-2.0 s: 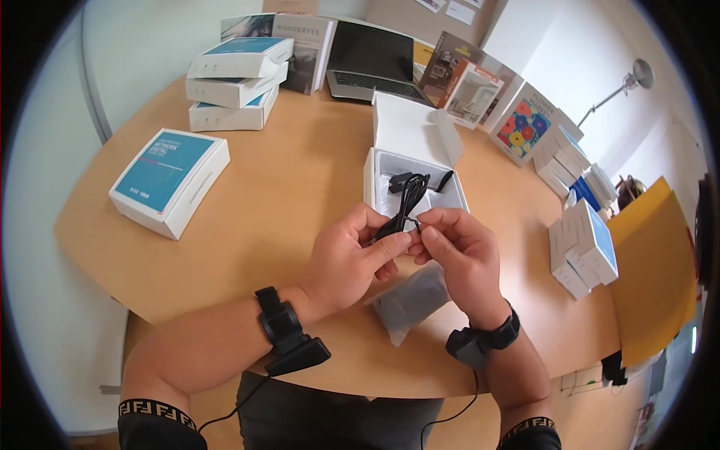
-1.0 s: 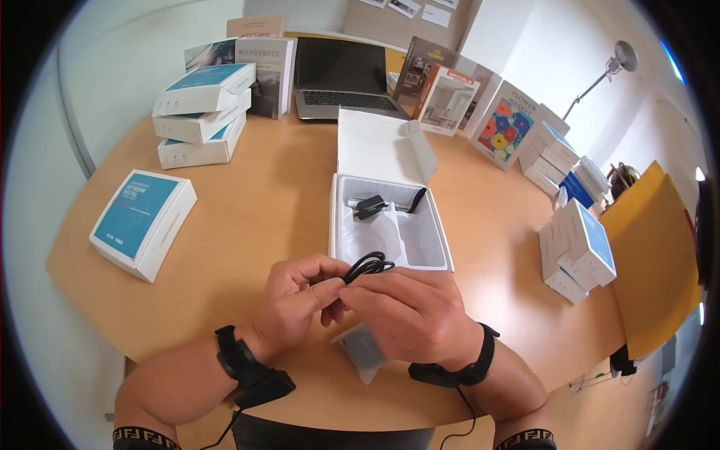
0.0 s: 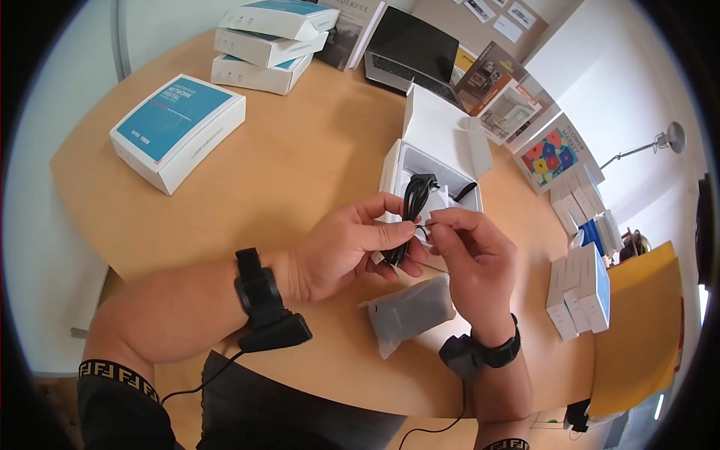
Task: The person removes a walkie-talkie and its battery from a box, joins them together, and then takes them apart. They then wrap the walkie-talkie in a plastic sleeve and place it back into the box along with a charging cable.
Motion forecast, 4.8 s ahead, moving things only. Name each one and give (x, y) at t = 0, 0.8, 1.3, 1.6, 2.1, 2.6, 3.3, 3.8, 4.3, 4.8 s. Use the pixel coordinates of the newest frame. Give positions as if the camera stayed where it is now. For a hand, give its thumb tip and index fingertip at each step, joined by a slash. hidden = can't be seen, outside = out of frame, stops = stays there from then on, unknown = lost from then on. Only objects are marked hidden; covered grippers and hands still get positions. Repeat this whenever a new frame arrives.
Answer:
coiled black charging cable: (409, 218) (419, 226) (419, 221) (418, 220) (421, 222) (415, 214) (416, 238) (422, 231) (420, 231) (415, 226)
left hand: (409, 224)/(418, 220) (416, 245)/(426, 221) (414, 234)/(431, 220) (414, 234)/(428, 217) (415, 234)/(429, 224) (411, 231)/(425, 220) (414, 253)/(421, 240) (416, 241)/(422, 223) (413, 242)/(422, 220) (407, 240)/(417, 220)
right hand: (435, 231)/(433, 217) (442, 233)/(438, 232) (461, 224)/(448, 224) (459, 215)/(441, 213) (459, 214)/(444, 212) (436, 231)/(440, 223) (429, 241)/(438, 231) (437, 229)/(444, 224) (436, 233)/(445, 226) (440, 226)/(454, 220)

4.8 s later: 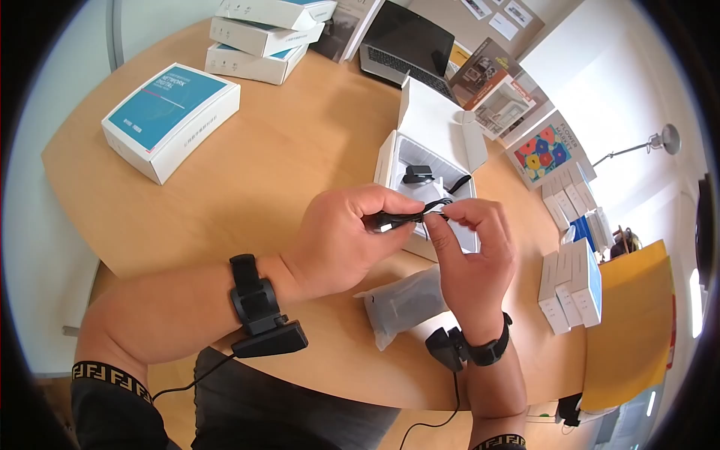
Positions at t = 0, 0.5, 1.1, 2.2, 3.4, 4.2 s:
left hand: (404, 230)/(414, 210) (401, 221)/(411, 202) (405, 221)/(410, 202) (406, 215)/(424, 215) (409, 208)/(425, 207) (416, 212)/(428, 225)
right hand: (438, 216)/(452, 211) (416, 229)/(419, 209) (424, 227)/(423, 208) (431, 228)/(430, 215) (432, 222)/(420, 221) (432, 243)/(447, 228)

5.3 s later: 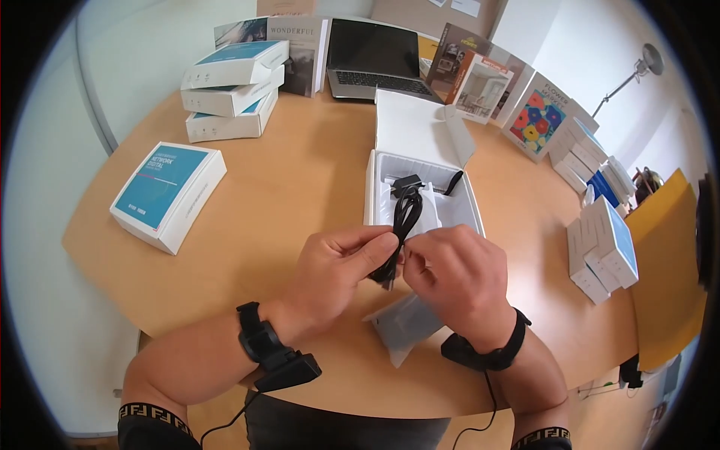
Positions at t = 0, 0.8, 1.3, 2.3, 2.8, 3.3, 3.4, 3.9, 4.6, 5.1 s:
coiled black charging cable: (398, 235) (395, 230) (385, 227) (385, 228) (393, 232) (389, 240) (388, 237) (391, 234) stops
left hand: (387, 237)/(399, 233) (384, 235)/(394, 225) (376, 226)/(393, 225) (378, 230)/(393, 224) (386, 235)/(397, 225) (381, 231)/(399, 239) (380, 231)/(396, 235) (382, 233)/(395, 228) (382, 232)/(409, 237) (380, 228)/(405, 230)
right hand: (417, 255)/(420, 242) (413, 242)/(409, 228) (422, 229)/(426, 218) (420, 234)/(426, 225) (414, 239)/(410, 238) (425, 244)/(409, 243) (425, 240)/(414, 238) (406, 252)/(410, 233) (414, 240)/(422, 231) (412, 239)/(417, 235)

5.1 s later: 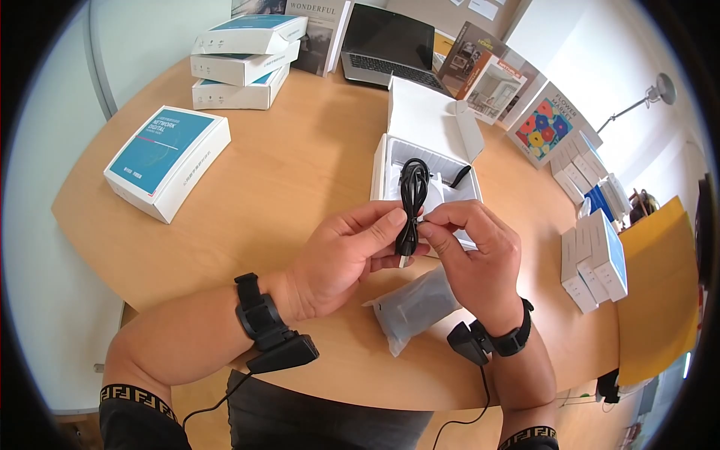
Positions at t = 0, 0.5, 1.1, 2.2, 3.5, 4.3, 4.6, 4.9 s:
coiled black charging cable: (411, 211) (408, 219) (403, 213) (423, 154) (414, 169) stops
walkie-talkie in plastic sleeve: (415, 306) (415, 306) (415, 306) (415, 306) (415, 306) (431, 319) (436, 316) (439, 285)
left hand: (395, 210)/(418, 215) (401, 220)/(418, 227) (401, 222)/(419, 228) (404, 225)/(419, 229) (417, 255)/(423, 260) (422, 307)/(436, 269) (432, 330)/(440, 277) (440, 314)/(445, 250)
right hand: (427, 225)/(433, 222) (422, 234)/(427, 225) (417, 238)/(429, 225) (445, 168)/(438, 157) (470, 231)/(464, 217) (439, 333)/(447, 290) (447, 337)/(463, 288) (440, 325)/(473, 251)

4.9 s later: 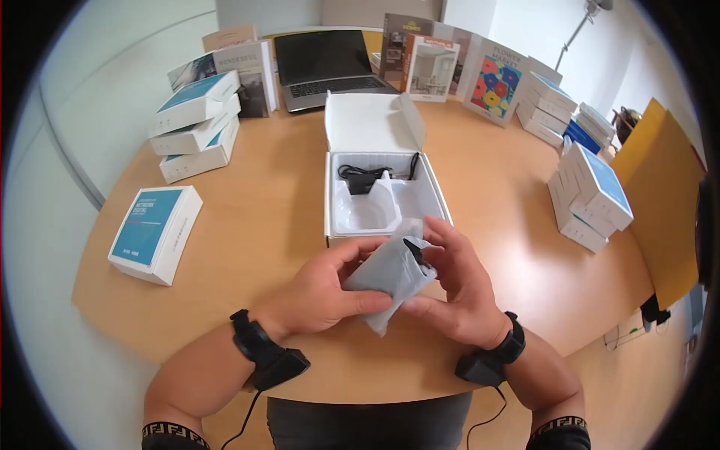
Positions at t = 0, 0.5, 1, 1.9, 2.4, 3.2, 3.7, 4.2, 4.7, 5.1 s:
walkie-talkie in plastic sleeve: (390, 276) (413, 260) (414, 191) (411, 202) stops
left hand: (394, 303)/(393, 241) (384, 298)/(385, 243) (354, 248)/(343, 225) (350, 245)/(343, 232) (353, 244)/(345, 231) (310, 177)/(294, 162) (337, 136)/(325, 156) (332, 150)/(317, 170) (324, 151)/(310, 169) (327, 156)/(310, 169)
right hand: (405, 314)/(416, 234) (440, 263)/(459, 210) (425, 164)/(430, 152) (420, 140)/(432, 124) (441, 113)/(428, 126) (448, 160)/(424, 157) (448, 160)/(425, 157) (445, 160)/(422, 164) (442, 162)/(425, 172) (439, 165)/(424, 171)

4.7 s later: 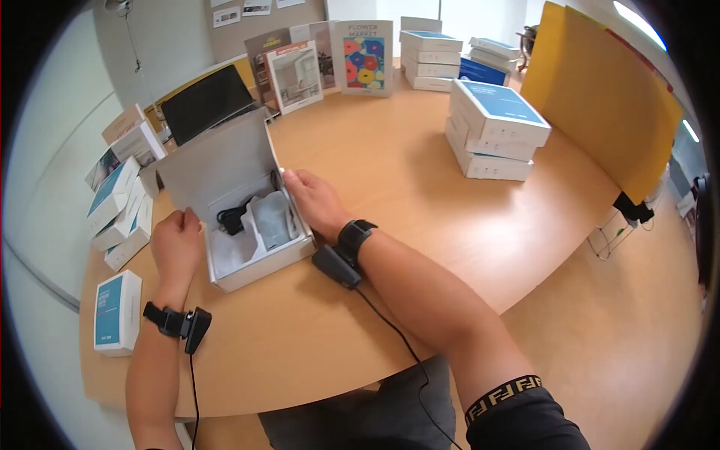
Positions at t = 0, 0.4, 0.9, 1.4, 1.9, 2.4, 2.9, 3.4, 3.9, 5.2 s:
white cardboard box with teal lid: (254, 228) (246, 231) (246, 229) (248, 229) (248, 229) (244, 234) (230, 227) (232, 242) (232, 241) (218, 245)
left hand: (190, 210)/(190, 227) (195, 212)/(192, 226) (207, 239)/(199, 229) (186, 198)/(186, 211) (192, 228)/(186, 231) (219, 285)/(210, 251) (199, 266)/(195, 245) (176, 263)/(188, 260) (188, 269)/(190, 258) (201, 273)/(189, 254)
right hand: (288, 172)/(285, 185) (287, 176)/(285, 184) (287, 170)/(277, 164) (286, 169)/(278, 160) (292, 165)/(277, 170) (284, 176)/(280, 178) (269, 197)/(264, 188) (264, 223)/(265, 216) (263, 232)/(269, 217) (277, 246)/(265, 222)

